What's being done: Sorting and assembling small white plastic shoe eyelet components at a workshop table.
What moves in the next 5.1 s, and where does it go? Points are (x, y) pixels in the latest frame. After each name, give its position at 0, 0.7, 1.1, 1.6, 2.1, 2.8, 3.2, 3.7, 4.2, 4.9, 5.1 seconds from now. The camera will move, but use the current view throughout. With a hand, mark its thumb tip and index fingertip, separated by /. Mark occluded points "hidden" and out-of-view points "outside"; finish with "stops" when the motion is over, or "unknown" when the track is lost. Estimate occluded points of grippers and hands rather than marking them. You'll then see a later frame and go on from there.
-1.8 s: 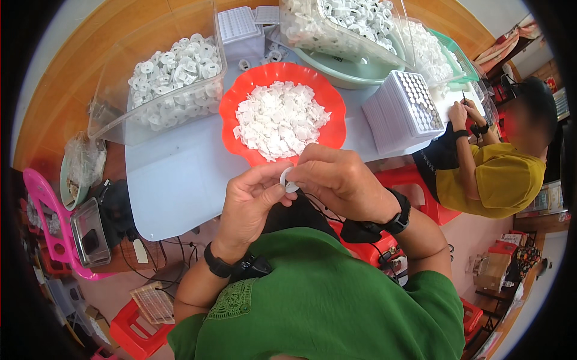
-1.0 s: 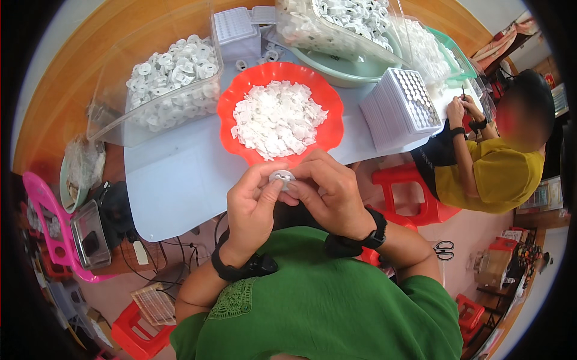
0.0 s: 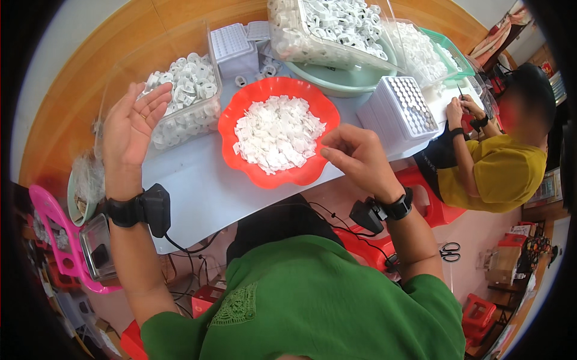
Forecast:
round white plastic housing: hidden hidden hidden hidden (319, 6) (287, 179) (285, 174) hidden hidden hidden hidden
round white plastic housing: hidden hidden hidden hidden hidden hidden hidden hidden hidden (292, 186) (298, 196)
left hand: (143, 83)/(157, 80) (242, 168)/(255, 165) (248, 171)/(260, 167) (245, 174)/(256, 170) (248, 179)/(259, 174) (286, 196)/(285, 161) (283, 182)/(286, 169) (158, 107)/(188, 97) (208, 137)/(229, 133) (267, 166)/(292, 159) (280, 184)/(300, 179)
right hand: (326, 154)/(330, 150) (297, 137)/(297, 134) (339, 19)/(342, 21) (310, 23)/(312, 17) (331, 8)/(330, 8) (299, 178)/(297, 177) (298, 177)/(293, 171) (347, 36)/(348, 36) (309, 22)/(307, 20) (305, 174)/(306, 170) (319, 180)/(324, 178)

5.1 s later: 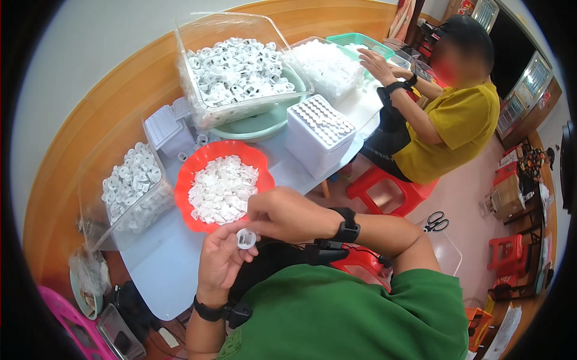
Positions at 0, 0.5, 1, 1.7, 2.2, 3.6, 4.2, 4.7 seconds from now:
left hand: (228, 234)/(245, 224) (225, 228)/(241, 221) (232, 228)/(247, 215) (236, 236)/(245, 224) (243, 238)/(249, 227) (227, 233)/(237, 222) (236, 231)/(246, 220) (241, 233)/(247, 222)
right hand: (256, 220)/(260, 216) (347, 130)/(344, 128) (347, 132)/(347, 128) (257, 231)/(252, 227) (255, 236)/(259, 226) (346, 134)/(346, 132) (284, 208)/(281, 202) (260, 231)/(257, 226)

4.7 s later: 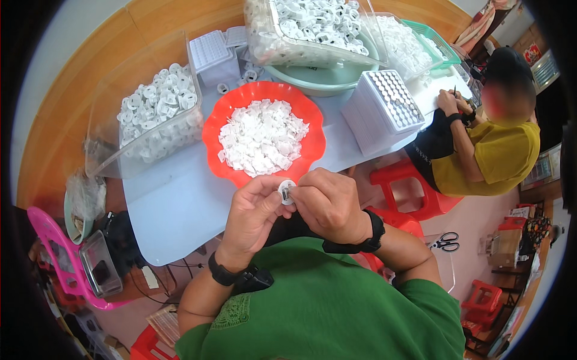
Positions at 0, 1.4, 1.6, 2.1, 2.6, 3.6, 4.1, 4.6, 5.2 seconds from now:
round white plastic housing: (287, 192) (294, 194) (296, 194) (236, 201) (245, 200) (264, 197) (272, 198) stops
left hand: (278, 193)/(287, 181) (288, 193)/(298, 183) (285, 194)/(297, 182) (226, 201)/(237, 184) unknown
right hand: (300, 196)/(301, 191) (298, 197)/(308, 187) (301, 193)/(309, 187) (297, 158)/(297, 153) (278, 160)/(277, 157) (277, 204)/(280, 200) (287, 206)/(287, 203) (292, 199)/(282, 183) (295, 191)/(287, 181)

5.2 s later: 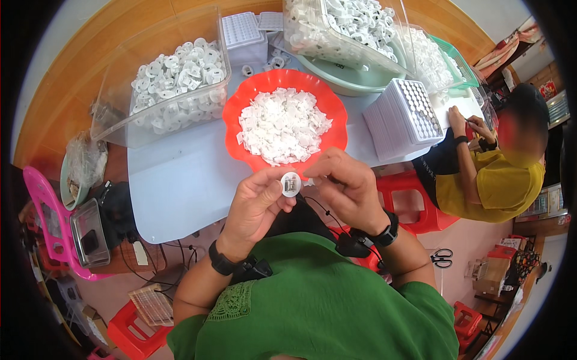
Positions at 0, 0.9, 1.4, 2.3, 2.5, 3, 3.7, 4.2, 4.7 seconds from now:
small flat white plastic cover: (308, 182) hidden hidden (315, 173) (321, 162) (313, 174) hidden hidden (297, 177)
left hand: (278, 184)/(291, 169) (306, 194)/(306, 180) (295, 185)/(301, 174) (280, 174)/(294, 165) (279, 175)/(294, 165) (278, 173)/(294, 165) (282, 174)/(298, 163) (283, 178)/(295, 165) (287, 178)/(295, 166)
right hand: (315, 184)/(309, 173) (310, 194)/(311, 187) (307, 192)/(307, 185) (322, 174)/(318, 165) (328, 165)/(321, 157) (322, 175)/(318, 164) (316, 182)/(307, 177) (310, 186)/(305, 180) (307, 183)/(315, 174)

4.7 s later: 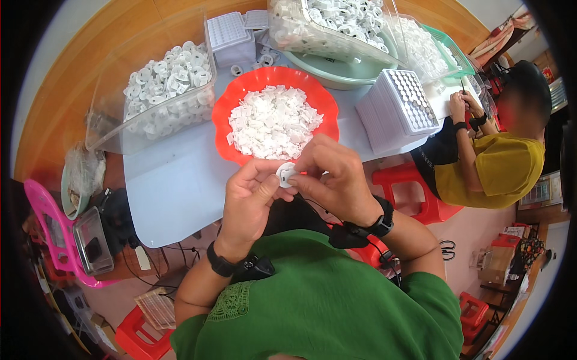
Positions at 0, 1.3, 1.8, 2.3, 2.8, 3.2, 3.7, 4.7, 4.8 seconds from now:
round white plastic housing: (287, 175) (155, 83) hidden hidden hidden hidden hidden hidden hidden
round white plastic housing: hidden hidden hidden hidden (366, 8) (295, 122) (297, 123) (287, 127) (284, 130)
round white plastic housing: hidden hidden hidden hidden (357, 5) (281, 126) (251, 134) (264, 140) (263, 139)
left hand: (277, 176)/(285, 164) (142, 86)/(151, 77) (193, 128)/(211, 115) (201, 147)/(217, 139) (238, 144)/(255, 138) (278, 128)/(285, 106) (242, 120)/(257, 112) (279, 136)/(282, 119) (278, 137)/(279, 119)
right hand: (298, 180)/(305, 171) (325, 147)/(329, 138) (336, 14)/(337, 14) (319, 21)/(311, 14) (377, 4)/(369, 11) (311, 113)/(302, 114) (305, 118)/(299, 120) (295, 125)/(294, 131) (294, 130)/(292, 142)

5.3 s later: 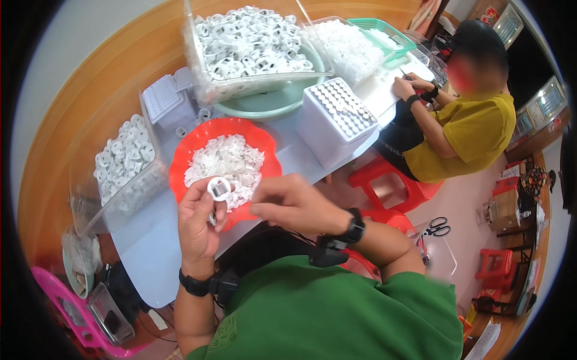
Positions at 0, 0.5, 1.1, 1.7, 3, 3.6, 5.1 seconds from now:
round white plastic housing: (219, 188) (233, 190) (236, 188) (250, 200) (239, 206) (240, 202) (259, 218)
round white plastic housing: (213, 218) (224, 219) (228, 218) (238, 228) (230, 232) (231, 229) hidden
left hand: (208, 192)/(217, 180) (220, 191)/(231, 179) (223, 191)/(233, 180) (238, 201)/(250, 189) (228, 207)/(238, 196) (226, 202)/(237, 192) (253, 221)/(260, 208)
right hand: (258, 205)/(260, 207) (376, 114)/(374, 112) (376, 121)/(378, 120) (307, 184)/(308, 179) (354, 137)/(354, 135) (369, 118)/(368, 116) (269, 219)/(273, 216)

